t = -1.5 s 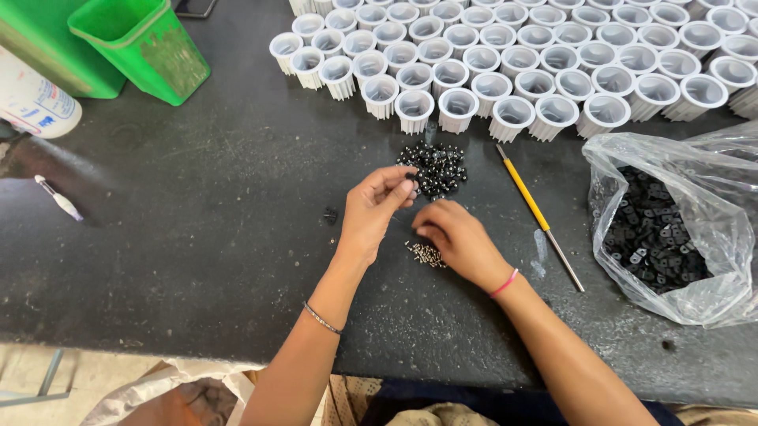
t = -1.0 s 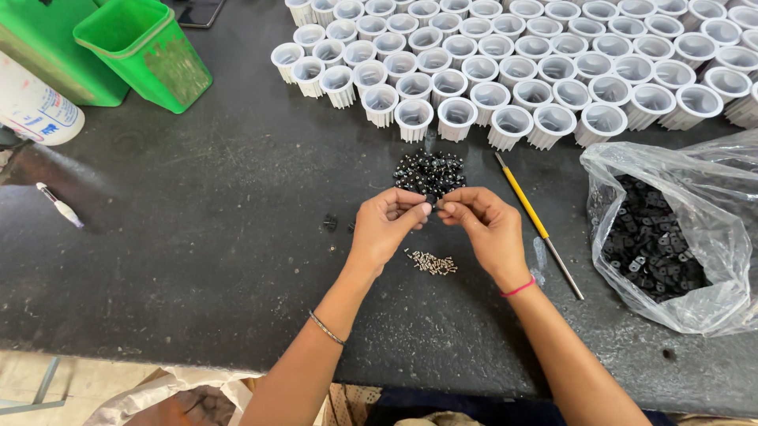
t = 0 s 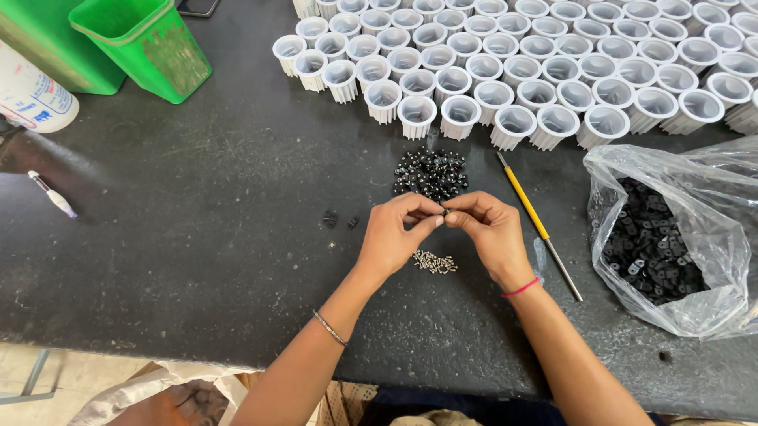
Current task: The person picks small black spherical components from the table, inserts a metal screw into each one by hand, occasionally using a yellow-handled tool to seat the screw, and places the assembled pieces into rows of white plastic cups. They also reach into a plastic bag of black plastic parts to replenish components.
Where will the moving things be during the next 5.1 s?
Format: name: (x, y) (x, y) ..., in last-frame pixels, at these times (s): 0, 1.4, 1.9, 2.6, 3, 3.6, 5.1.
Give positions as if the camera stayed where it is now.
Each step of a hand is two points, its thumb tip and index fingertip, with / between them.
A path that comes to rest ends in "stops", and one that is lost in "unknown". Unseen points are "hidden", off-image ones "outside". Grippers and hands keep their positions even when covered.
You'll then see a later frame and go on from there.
small black plastic part: (353, 221) (353, 221) (379, 216) (417, 208) (433, 211) (429, 214) (398, 182)
left hand: (439, 218)/(438, 209) (341, 207)/(335, 202) (357, 225)/(351, 220) (408, 209)/(408, 198) (426, 218)/(424, 209) (426, 220)/(424, 213) (392, 183)/(393, 177)
right hand: (450, 217)/(448, 206) (429, 230)/(424, 204) (412, 249)/(407, 240) (436, 223)/(433, 211) (447, 213)/(447, 207) (438, 217)/(441, 212) (411, 252)/(408, 245)

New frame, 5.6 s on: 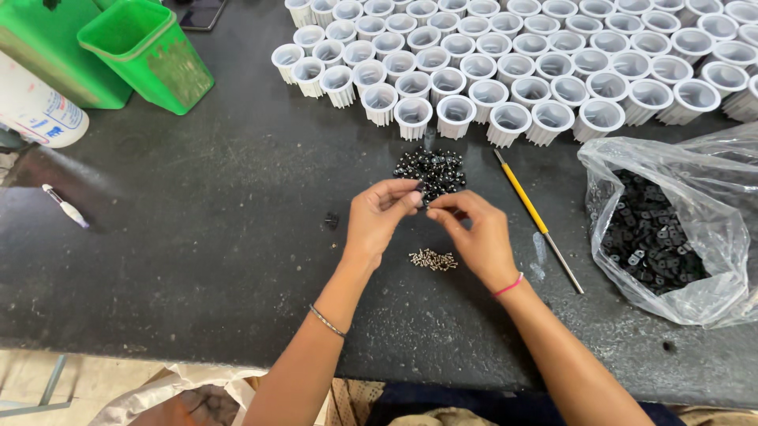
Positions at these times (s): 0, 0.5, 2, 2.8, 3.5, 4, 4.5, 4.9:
small black plastic part: (422, 193) (434, 201) hidden hidden hidden hidden hidden hidden
small black plastic part: (332, 220) (332, 220) hidden hidden hidden hidden (416, 209) (425, 212)
left hand: (416, 196)/(416, 183) (431, 209)/(430, 199) (343, 183)/(340, 175) (380, 225)/(379, 210) (386, 222)/(381, 214) (388, 209)/(378, 205) (408, 216)/(413, 194) (421, 217)/(417, 196)
right hand: (433, 213)/(436, 205) (443, 204)/(448, 199) (451, 204)/(449, 196) (435, 210)/(434, 205) (426, 255)/(420, 242) (428, 249)/(427, 244) (440, 211)/(444, 207) (434, 214)/(440, 211)

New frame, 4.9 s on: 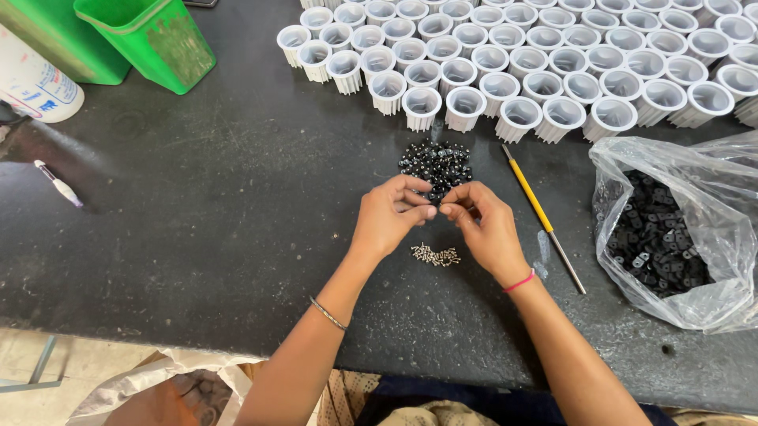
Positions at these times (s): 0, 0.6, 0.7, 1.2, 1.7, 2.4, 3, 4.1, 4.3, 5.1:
small black plastic part: (435, 205) (438, 205) (440, 205) (445, 205) (446, 203) (454, 206) (400, 170) (405, 169) (407, 169) (418, 176)
left hand: (431, 210)/(428, 188) (434, 210)/(430, 200) (436, 211)/(432, 202) (444, 212)/(439, 200) (443, 212)/(440, 202) (452, 211)/(451, 200) (390, 170)/(386, 166) (402, 171)/(397, 167) (403, 171)/(399, 167) (418, 184)/(419, 171)
right hand: (445, 207)/(451, 205) (445, 206)/(450, 203) (445, 205)/(452, 202) (452, 203)/(456, 202) (453, 204)/(448, 197) (459, 200)/(457, 200) (407, 229)/(394, 207) (409, 254)/(413, 245) (411, 253)/(416, 247) (452, 204)/(452, 194)

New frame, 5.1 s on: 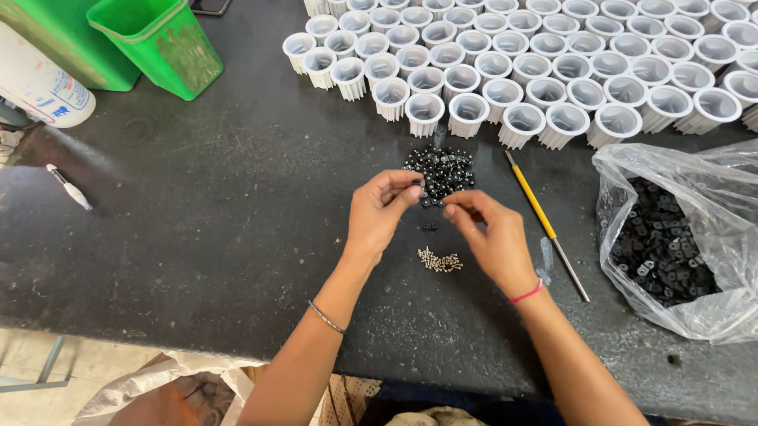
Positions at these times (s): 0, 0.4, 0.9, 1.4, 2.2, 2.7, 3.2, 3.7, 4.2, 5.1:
small black plastic part: (418, 183) (445, 201) (452, 206) (453, 212) hidden hidden hidden hidden hidden hidden
small black plastic part: (429, 226) (429, 226) (429, 226) (429, 226) (429, 226) (429, 226) (432, 214) (435, 202) (448, 202) (448, 201)
tiny metal screw: (442, 205) (452, 204) (453, 207) (455, 213) hidden hidden hidden hidden hidden hidden
left hand: (418, 191)/(419, 178) (441, 206)/(438, 198) (447, 210)/(446, 205) (447, 217)/(446, 214) (416, 193)/(416, 188) (428, 215)/(426, 201) (429, 220)/(425, 214) (428, 200)/(430, 193) (439, 201)/(441, 199) (438, 201)/(439, 194)
right hand: (451, 211)/(452, 201) (460, 210)/(462, 204) (457, 209)/(462, 205) (459, 214)/(459, 208) (459, 227)/(461, 225) (471, 203)/(469, 194) (435, 254)/(428, 244) (447, 234)/(447, 225) (467, 208)/(468, 201) (456, 210)/(461, 203)

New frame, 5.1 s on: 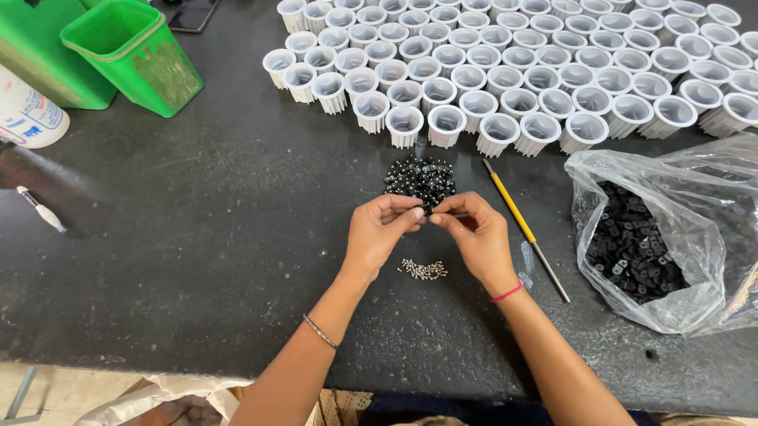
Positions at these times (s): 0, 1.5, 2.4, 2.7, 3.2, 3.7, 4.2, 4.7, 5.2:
small black plastic part: (428, 211) (435, 211) (405, 194) (427, 205) (430, 216) (429, 221) hidden hidden hidden
tiny metal screw: hidden hidden (423, 221) (435, 210) (433, 218) (430, 222) hidden hidden hidden
left hand: (418, 211)/(419, 204) (429, 219)/(429, 211) (399, 198)/(402, 187) (418, 209)/(419, 203) (425, 221)/(424, 216) (423, 228)/(421, 222) (395, 220)/(392, 209) (373, 199)/(367, 194) (384, 201)/(381, 195)
right hand: (436, 219)/(440, 212) (439, 216)/(440, 210) (432, 227)/(433, 219) (447, 213)/(444, 204) (437, 219)/(441, 213) (436, 224)/(433, 215) (426, 238)/(424, 231) (443, 218)/(439, 209) (615, 233)/(610, 218)

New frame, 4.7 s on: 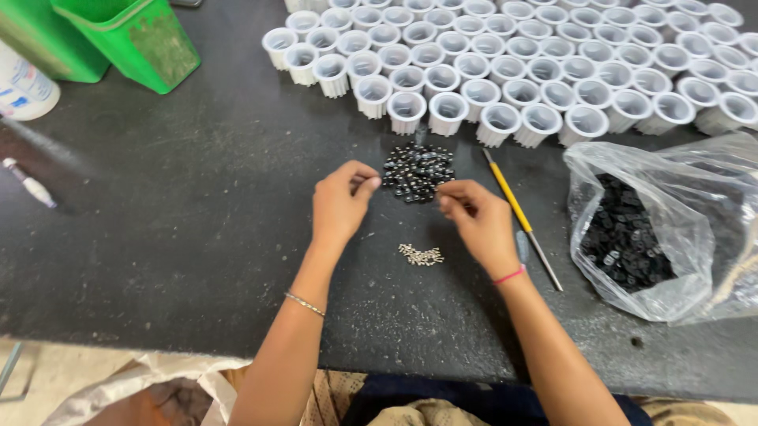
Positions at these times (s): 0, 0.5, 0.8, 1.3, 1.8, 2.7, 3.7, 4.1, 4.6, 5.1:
left hand: (375, 180)/(370, 175) (387, 181)/(384, 175) (390, 185)/(388, 180) (387, 185)/(382, 179) (371, 196)/(367, 189) (355, 193)/(352, 188) (347, 187)/(343, 181) (308, 156)/(314, 158) (272, 148)/(299, 157) (270, 147)/(298, 158)
right hand: (445, 201)/(441, 191) (614, 218)/(609, 203) (631, 233)/(647, 209) (619, 216)/(661, 186) (560, 223)/(586, 192) (590, 209)/(599, 201) (596, 193)/(610, 217) (504, 173)/(497, 211) (273, 164)/(274, 198) (290, 186)/(272, 211)

